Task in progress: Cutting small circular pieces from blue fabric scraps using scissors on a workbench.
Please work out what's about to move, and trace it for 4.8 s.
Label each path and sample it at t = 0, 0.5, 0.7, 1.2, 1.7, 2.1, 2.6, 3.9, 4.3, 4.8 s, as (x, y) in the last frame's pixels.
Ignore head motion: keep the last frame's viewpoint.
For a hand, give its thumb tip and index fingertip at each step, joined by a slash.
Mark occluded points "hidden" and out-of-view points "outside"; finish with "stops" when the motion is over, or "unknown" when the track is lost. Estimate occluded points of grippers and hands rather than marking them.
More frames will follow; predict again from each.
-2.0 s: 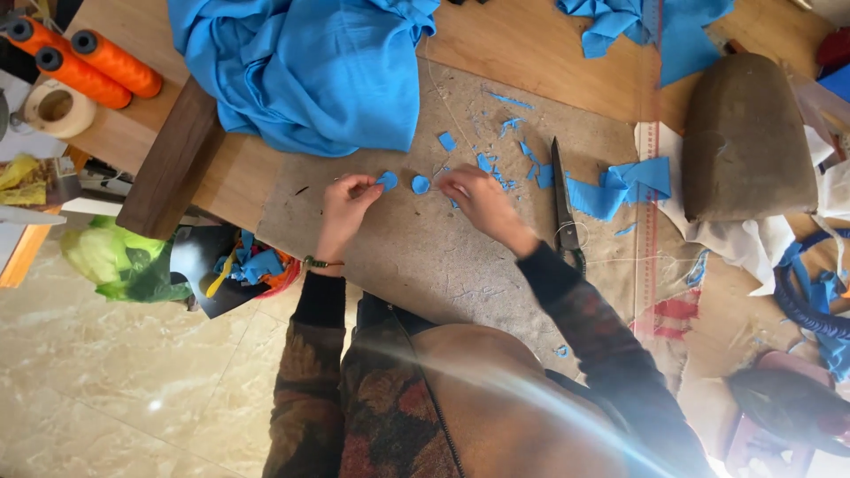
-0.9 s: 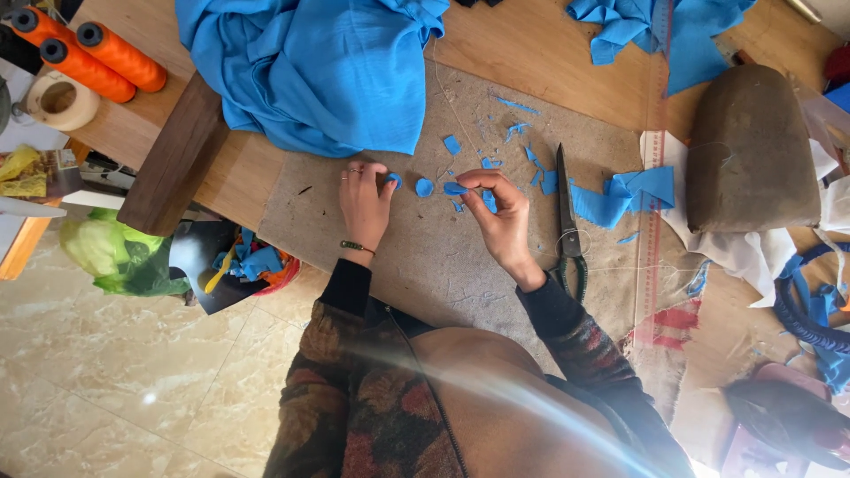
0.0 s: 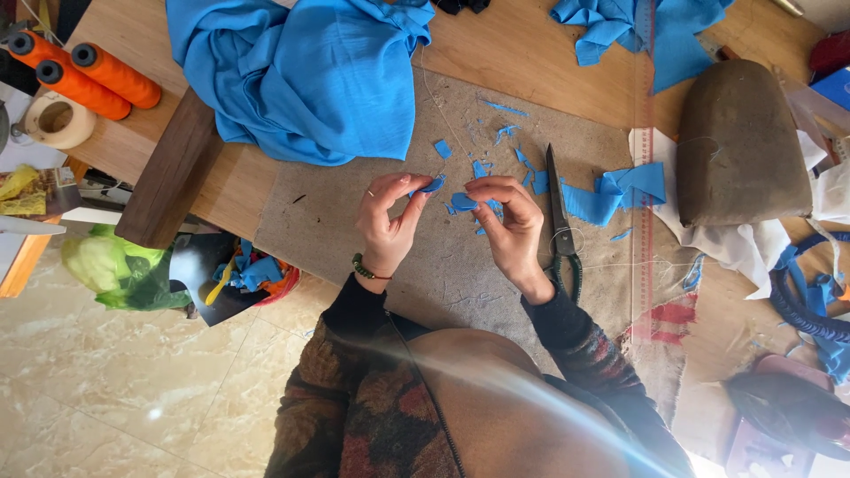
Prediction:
blue fabric circle: (433, 185) (438, 185) (422, 180) (370, 178) (452, 183) (463, 182) (459, 185) (462, 185) (465, 185) (472, 180)
blue fabric circle: hidden hidden hidden (413, 192) (465, 200) (472, 200) (457, 191) (465, 188) (467, 188) (474, 181)
blue fabric circle: (464, 202) (442, 191) (424, 182) (371, 179) (453, 184) (464, 183) (459, 188) (464, 187) (466, 187) (473, 180)
left hand: (431, 187)/(412, 177) (427, 196)/(421, 178) (419, 192)/(398, 170) (375, 188)/(381, 185) (461, 205)/(457, 190) (461, 198)/(462, 189) (455, 193)/(465, 180) (466, 191)/(476, 182) (468, 191)/(479, 183) (473, 190)/(487, 179)
right hand: (470, 200)/(471, 194) (444, 198)/(448, 190) (428, 195)/(430, 185) (414, 197)/(419, 189) (462, 200)/(468, 195) (481, 212)/(492, 186) (468, 205)/(477, 185) (468, 199)/(479, 182) (471, 197)/(482, 182) (483, 187)/(483, 185)

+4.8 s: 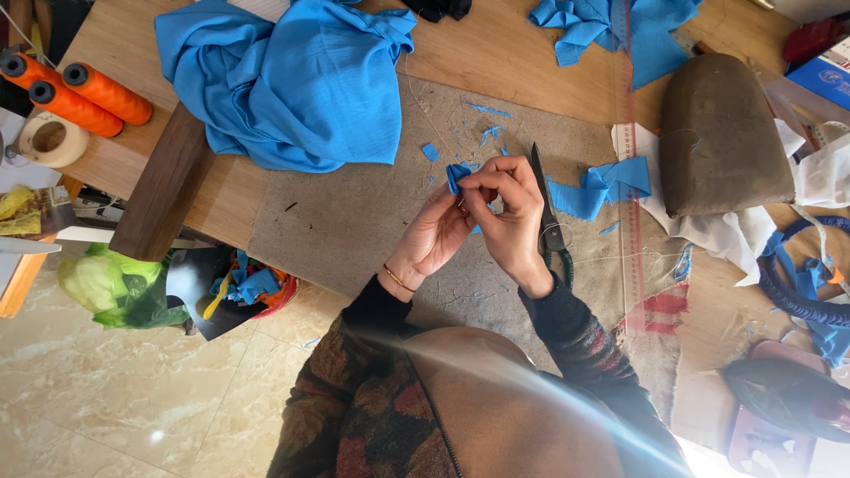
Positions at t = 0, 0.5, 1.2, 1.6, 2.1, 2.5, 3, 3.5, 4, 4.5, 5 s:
blue fabric circle: (454, 177) (457, 173) (459, 171) (460, 170) (458, 174) (445, 193) (426, 201) (424, 195) (432, 188) (384, 205) (364, 209)
blue fabric circle: (457, 178) (459, 173) (462, 171) (463, 170) (462, 178) (456, 202) (444, 215) (439, 203) (442, 198) (393, 214) (378, 211)
blue fabric circle: (456, 177) (458, 173) (460, 171) (461, 170) (460, 175) (451, 195) (429, 200) (427, 196) (435, 189) (385, 206) (365, 209)
left hand: (457, 187)/(470, 176) (454, 182)/(467, 174) (456, 182)/(469, 174) (456, 181)/(470, 174) (453, 183)/(460, 180) (446, 204)/(452, 200) (433, 215)/(437, 211) (447, 220)/(438, 206) (439, 202)/(439, 201) (393, 217)/(387, 215) (374, 214)/(368, 207)
right hand: (464, 183)/(464, 180) (462, 189)/(467, 171) (460, 189)/(467, 172) (463, 185)/(469, 171) (465, 188)/(469, 176) (452, 206)/(466, 190) (453, 205)/(440, 199) (447, 202)/(444, 199) (538, 268)/(560, 238) (553, 300)/(575, 261) (554, 302)/(573, 262)

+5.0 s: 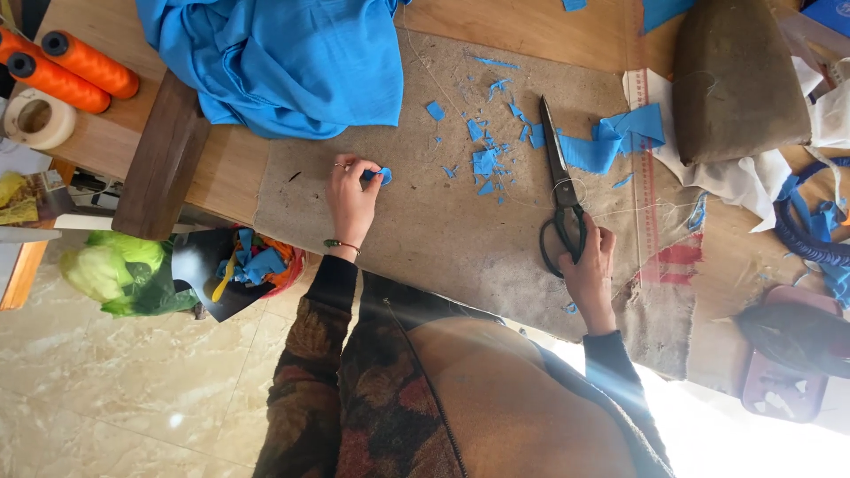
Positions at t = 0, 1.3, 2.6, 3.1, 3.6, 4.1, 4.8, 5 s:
large black scissors: (564, 193) (502, 234) (504, 241) (542, 248) (576, 266) (576, 236) (588, 248) (589, 251)
blue fabric circle: (384, 175) (463, 178) (462, 179) (383, 176) stops
small blue fabric scrap: (537, 135) (537, 135) (537, 135) (537, 135) (537, 135) (537, 135) (556, 142) (548, 136)
left hand: (380, 178)/(374, 171) (456, 174)/(441, 156) (458, 176)/(440, 152) (383, 172)/(380, 166) (478, 171)/(486, 154) (540, 176)/(550, 158) (561, 139)/(568, 125) (561, 148)/(559, 140)
right hand: (567, 259)/(586, 217) (529, 288)/(487, 232) (522, 286)/(488, 241) (554, 279)/(526, 248) (603, 275)/(555, 267) (588, 233)/(551, 239) (602, 265)/(564, 268) (602, 274)/(565, 268)

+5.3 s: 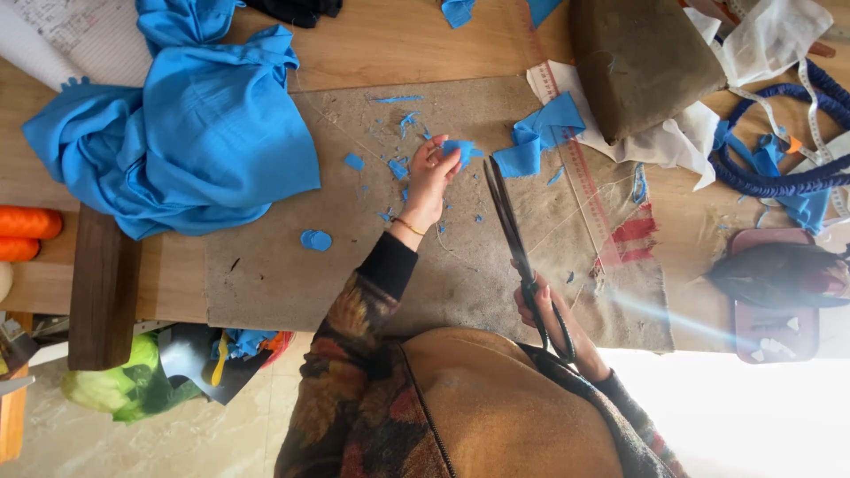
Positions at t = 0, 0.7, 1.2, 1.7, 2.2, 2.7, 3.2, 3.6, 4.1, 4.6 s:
large black scissors: (522, 260) (497, 243) (500, 242) (495, 244) (491, 236) (489, 235) (490, 240) (490, 242) (490, 246) (490, 251)
small blue fabric scrap: (457, 150) (440, 155) (441, 158) (435, 161) (455, 170) (457, 174) (454, 173) (452, 173) (448, 174) (445, 174)
left hand: (460, 150)/(447, 138) (432, 158)/(434, 154) (433, 161)/(436, 158) (429, 162)/(433, 154) (457, 179)/(437, 146) (458, 182)/(435, 147) (449, 180)/(427, 147) (445, 176)/(422, 144) (439, 174)/(418, 142) (434, 169)/(418, 141)
right hand: (544, 286)/(505, 282) (515, 278)/(494, 241) (524, 276)/(500, 243) (522, 284)/(488, 259) (520, 275)/(472, 255) (518, 274)/(473, 262) (518, 286)/(478, 271) (520, 283)/(480, 275) (521, 294)/(482, 282) (519, 295)/(479, 285)

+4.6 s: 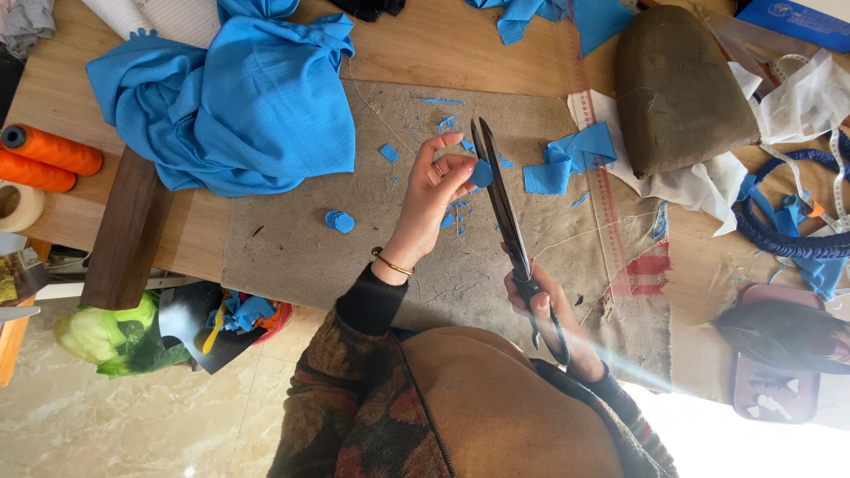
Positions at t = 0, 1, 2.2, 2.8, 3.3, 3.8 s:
small blue fabric scrap: (481, 174) (479, 168) (491, 170) (488, 171) (483, 174) (476, 191)
left hand: (472, 167)/(459, 139) (476, 173)/(478, 172) (482, 175)/(485, 173) (476, 169)/(479, 170) (477, 171)/(476, 164) (476, 190)/(456, 148)
right hand: (541, 293)/(497, 283) (541, 302)/(502, 289) (540, 293)/(496, 274) (542, 306)/(500, 276) (547, 303)/(500, 276) (560, 306)/(498, 288)

